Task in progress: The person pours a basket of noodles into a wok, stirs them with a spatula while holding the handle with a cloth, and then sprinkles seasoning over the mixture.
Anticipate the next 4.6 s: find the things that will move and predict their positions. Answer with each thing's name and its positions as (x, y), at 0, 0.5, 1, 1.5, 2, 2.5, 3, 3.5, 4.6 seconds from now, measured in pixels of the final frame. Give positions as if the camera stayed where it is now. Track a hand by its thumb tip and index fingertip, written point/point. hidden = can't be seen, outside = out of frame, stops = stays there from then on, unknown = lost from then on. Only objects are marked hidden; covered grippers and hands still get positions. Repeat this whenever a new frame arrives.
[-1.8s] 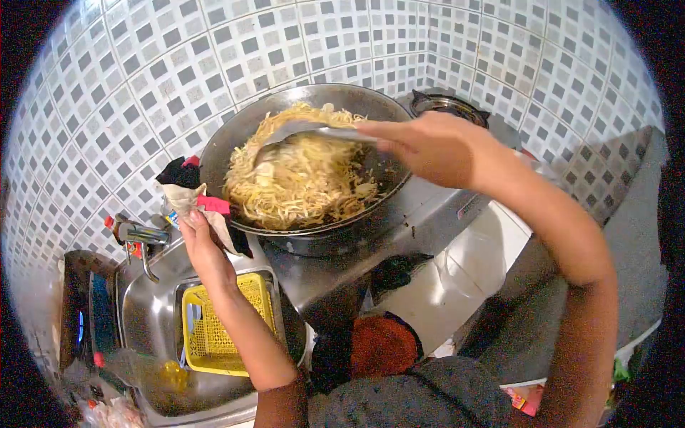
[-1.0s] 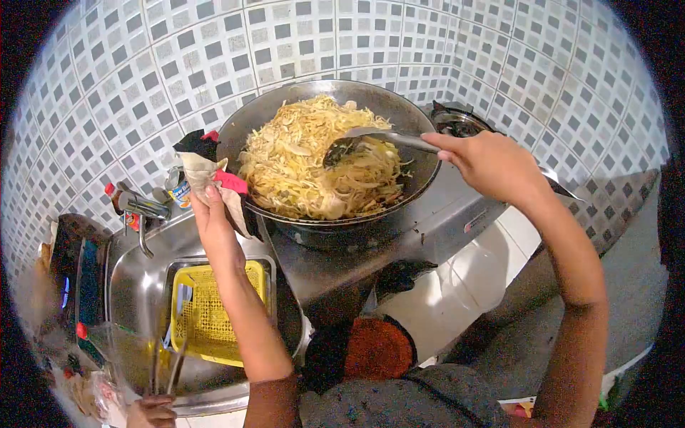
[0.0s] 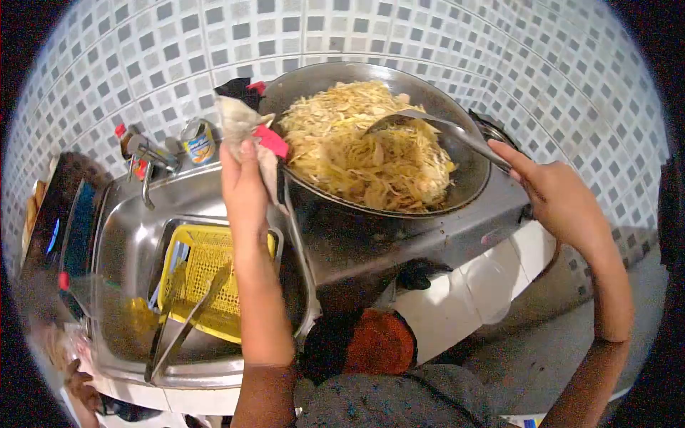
long metal spatula: (471, 141) (444, 113) (474, 67) (385, 65) (441, 97) (542, 178) (486, 168) (519, 102) (467, 87)
pile of yellow noodles: (364, 148) (362, 145) (364, 142) (362, 139) (384, 147) (394, 140) (369, 129) (377, 135) (373, 142)
right hand: (519, 176)/(497, 145) (485, 139)/(466, 109) (508, 84)/(506, 73) (409, 70)/(406, 68) (498, 130)/(465, 100) (585, 233)/(578, 195) (533, 210)/(513, 178) (556, 137)/(546, 116) (521, 123)/(490, 85)

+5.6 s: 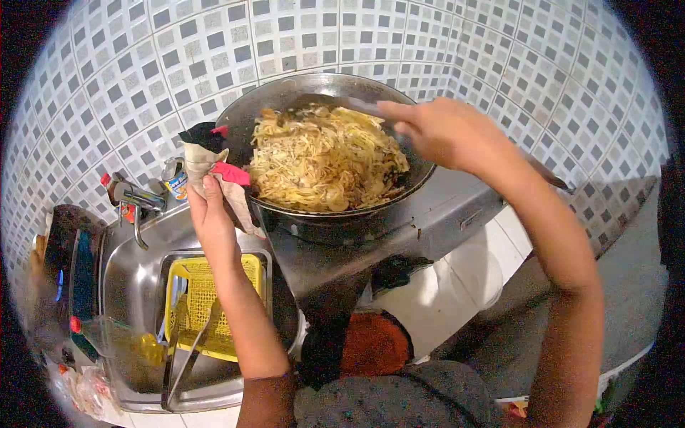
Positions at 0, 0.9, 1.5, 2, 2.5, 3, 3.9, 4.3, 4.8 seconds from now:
long metal spatula: (366, 107) (369, 86) (350, 107) (401, 98) (482, 120) (376, 107) (315, 78) (354, 104) (458, 106)
pile of yellow noodles: (325, 160) (326, 158) (322, 160) (317, 147) (334, 163) (323, 157) (317, 152) (315, 158) (314, 157)
right hand: (408, 127)/(391, 108) (387, 88)/(383, 83) (358, 103)/(361, 109) (434, 106)/(432, 98) (530, 166)/(513, 130) (411, 126)/(392, 107) (329, 87)/(325, 80) (415, 112)/(361, 94) (527, 142)/(498, 105)

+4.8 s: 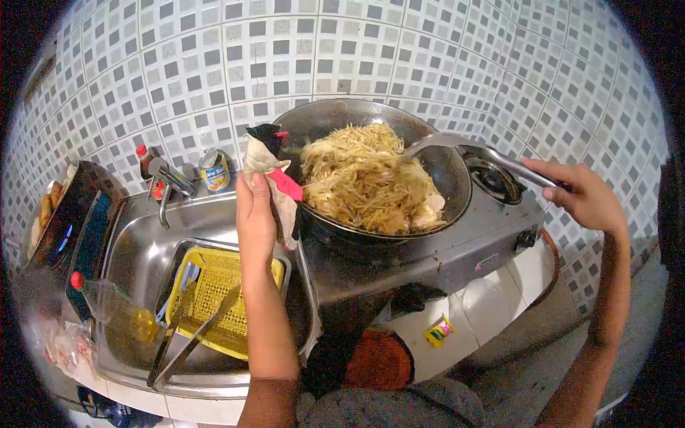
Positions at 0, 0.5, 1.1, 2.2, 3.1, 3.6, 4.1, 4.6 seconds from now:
long metal spatula: (498, 158) (462, 173) (482, 180) (435, 132) (405, 161) (394, 178) (474, 151) (517, 180)
right hand: (549, 196)/(530, 162) (492, 197)/(479, 172) (523, 204)/(508, 175) (464, 144)/(450, 128) (452, 163)/(438, 158) (430, 184)/(414, 171) (502, 160)/(493, 150) (549, 192)/(541, 190)

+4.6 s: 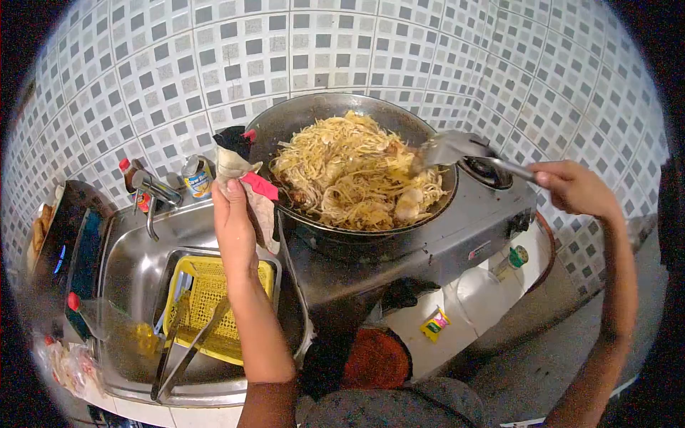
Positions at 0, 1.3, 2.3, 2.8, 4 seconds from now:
long metal spatula: (505, 166) (451, 185) (485, 168) (461, 163) (372, 120)
pile of yellow noodles: (353, 171) (346, 169) (345, 170) (355, 171) (335, 172)
right hand: (539, 177)/(531, 175) (482, 193)/(479, 187) (530, 200)/(523, 181) (497, 182)/(499, 171) (384, 117)/(380, 118)

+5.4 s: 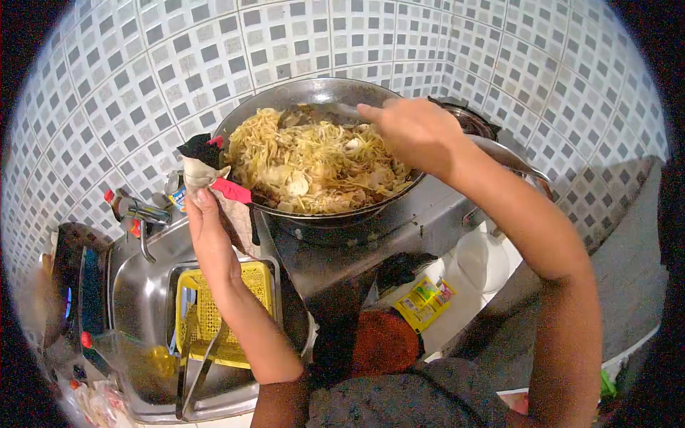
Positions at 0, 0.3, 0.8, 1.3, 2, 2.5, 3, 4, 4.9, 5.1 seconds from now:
long metal spatula: (353, 113) (426, 110) (412, 112) (399, 108) (413, 63) (309, 94) (350, 129) (329, 79) (339, 118) (363, 105)
right hand: (394, 132)/(371, 113) (481, 130)/(452, 111) (451, 130)/(436, 114) (445, 127)/(417, 112) (436, 72)/(420, 57) (312, 98)/(307, 91) (405, 132)/(358, 123) (336, 80)/(331, 82) (390, 107)/(347, 112) (415, 99)/(372, 93)

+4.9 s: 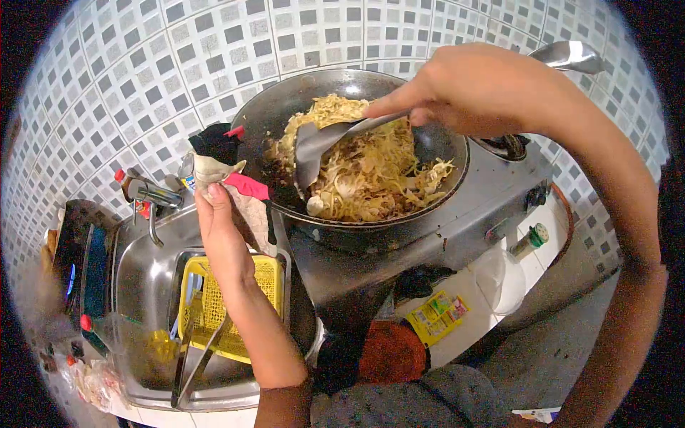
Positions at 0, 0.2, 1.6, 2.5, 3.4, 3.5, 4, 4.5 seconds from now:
long metal spatula: (377, 120) (405, 107) (467, 92) (329, 119) (346, 107) (371, 95) (492, 123) (535, 172)
pile of yellow noodles: (359, 163) (353, 160) (350, 158) (347, 169) (363, 167) (361, 165) (367, 158) (373, 155)
right hand: (436, 114)/(386, 114) (463, 109)/(416, 95) (504, 111)/(488, 88) (364, 109)/(340, 108) (382, 108)/(352, 100) (406, 105)/(376, 91) (524, 142)/(507, 123) (563, 189)/(553, 182)

